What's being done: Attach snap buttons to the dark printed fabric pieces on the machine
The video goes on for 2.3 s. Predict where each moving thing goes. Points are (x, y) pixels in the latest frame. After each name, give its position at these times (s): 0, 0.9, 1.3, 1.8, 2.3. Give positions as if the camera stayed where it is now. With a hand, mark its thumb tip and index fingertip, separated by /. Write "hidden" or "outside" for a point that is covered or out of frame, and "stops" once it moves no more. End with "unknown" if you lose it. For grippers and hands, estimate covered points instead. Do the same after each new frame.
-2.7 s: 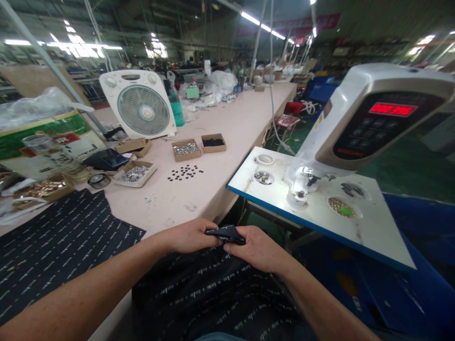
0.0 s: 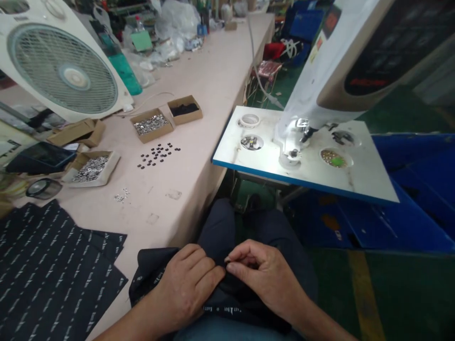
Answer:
dark printed fabric piece: (210, 298) (220, 306) (218, 307) (218, 301) (220, 292)
small black snap button: (227, 261) (226, 284) (225, 284) hidden hidden
left hand: (213, 283)/(224, 276) (212, 300)/(222, 293) (212, 301)/(222, 291) (214, 287)/(219, 289) (232, 294)/(222, 292)
right hand: (229, 265)/(227, 261) (231, 286)/(221, 267) (233, 289)/(215, 275) outside/(217, 269) (245, 286)/(224, 260)

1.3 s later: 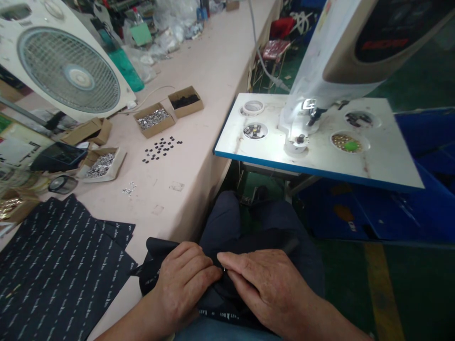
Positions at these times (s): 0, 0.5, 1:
dark printed fabric piece: (217, 289) (218, 284) (220, 276)
left hand: (211, 284)/(222, 275) (215, 272)/(220, 274) (233, 279)/(224, 276)
right hand: (233, 274)/(215, 260) (226, 322)/(216, 255) (245, 272)/(225, 247)

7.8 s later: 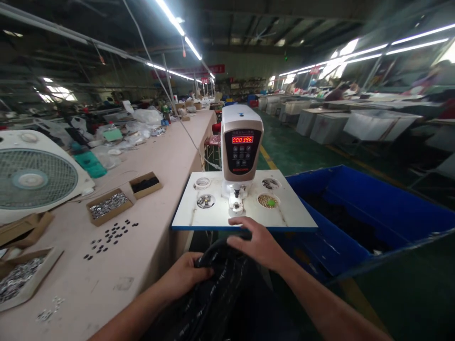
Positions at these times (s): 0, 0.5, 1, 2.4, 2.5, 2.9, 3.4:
dark printed fabric piece: (217, 289) (224, 276) (236, 260) (238, 237) (237, 238) (235, 236) (235, 240)
left hand: (217, 273)/(214, 274) (225, 249)/(223, 252) (241, 232)/(239, 235) (236, 201)/(235, 203) (236, 202)/(235, 204) (236, 202)/(234, 203) (232, 199)/(230, 202)
right hand: (228, 236)/(229, 220) (232, 255)/(230, 249) (240, 232)/(242, 237) (237, 199)/(238, 202) (238, 199)/(239, 202) (240, 197)/(239, 199) (242, 197)/(242, 198)

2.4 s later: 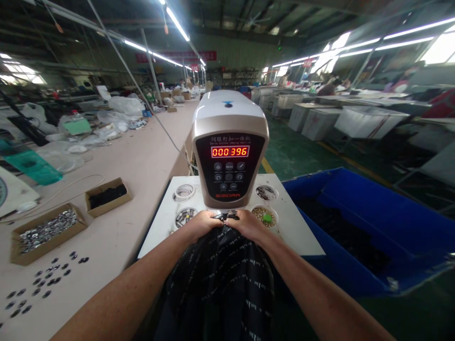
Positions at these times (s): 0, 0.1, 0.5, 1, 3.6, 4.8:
right hand: (225, 220)/(227, 224) (225, 221)/(227, 223) (228, 216)/(228, 217) (231, 215)/(231, 215) unknown

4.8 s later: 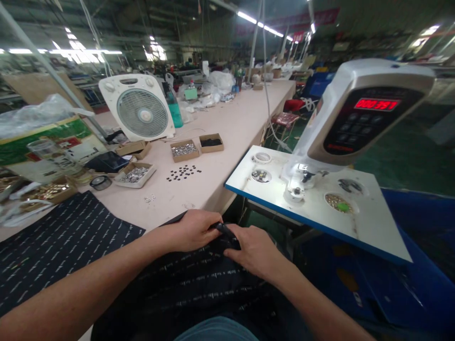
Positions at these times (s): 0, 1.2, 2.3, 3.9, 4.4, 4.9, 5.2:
dark printed fabric piece: (196, 279) (213, 274) (212, 282) hidden (223, 270) (223, 306) (224, 309)
small black snap button: hidden hidden hidden (178, 175) (210, 233) (224, 273) (226, 281)
left hand: (221, 235)/(219, 233) (207, 259)/(211, 249) (209, 264)/(212, 263) unknown
right hand: (227, 250)/(223, 233) (226, 248)/(224, 252) (221, 252)/(212, 240) (180, 176)/(179, 180) (209, 238)/(210, 235) (226, 278)/(224, 274) (231, 284)/(226, 273)

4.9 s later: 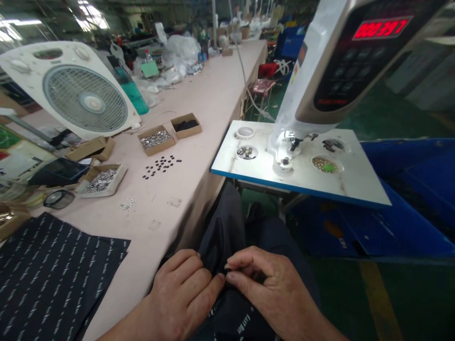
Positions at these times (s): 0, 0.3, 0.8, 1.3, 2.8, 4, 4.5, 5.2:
dark printed fabric piece: (231, 308) (232, 317) (227, 320) (222, 311) (227, 305) (226, 303) (226, 304) (227, 298)
small black snap button: (226, 269) (229, 279) (223, 280) (220, 271) hidden hidden hidden hidden
left hand: (212, 291)/(223, 280) (214, 296)/(226, 288) (210, 299)/(220, 290) (204, 287)/(219, 284) (219, 288)/(208, 289) (218, 289)/(203, 290) (219, 292)/(204, 293) (213, 280)/(220, 284)
right hand: (229, 275)/(226, 271) (235, 281)/(228, 271) (231, 281)/(221, 268) (233, 285)/(220, 275) (228, 283)/(215, 257) (225, 284)/(214, 261) (230, 300)/(212, 261) (231, 280)/(215, 253)

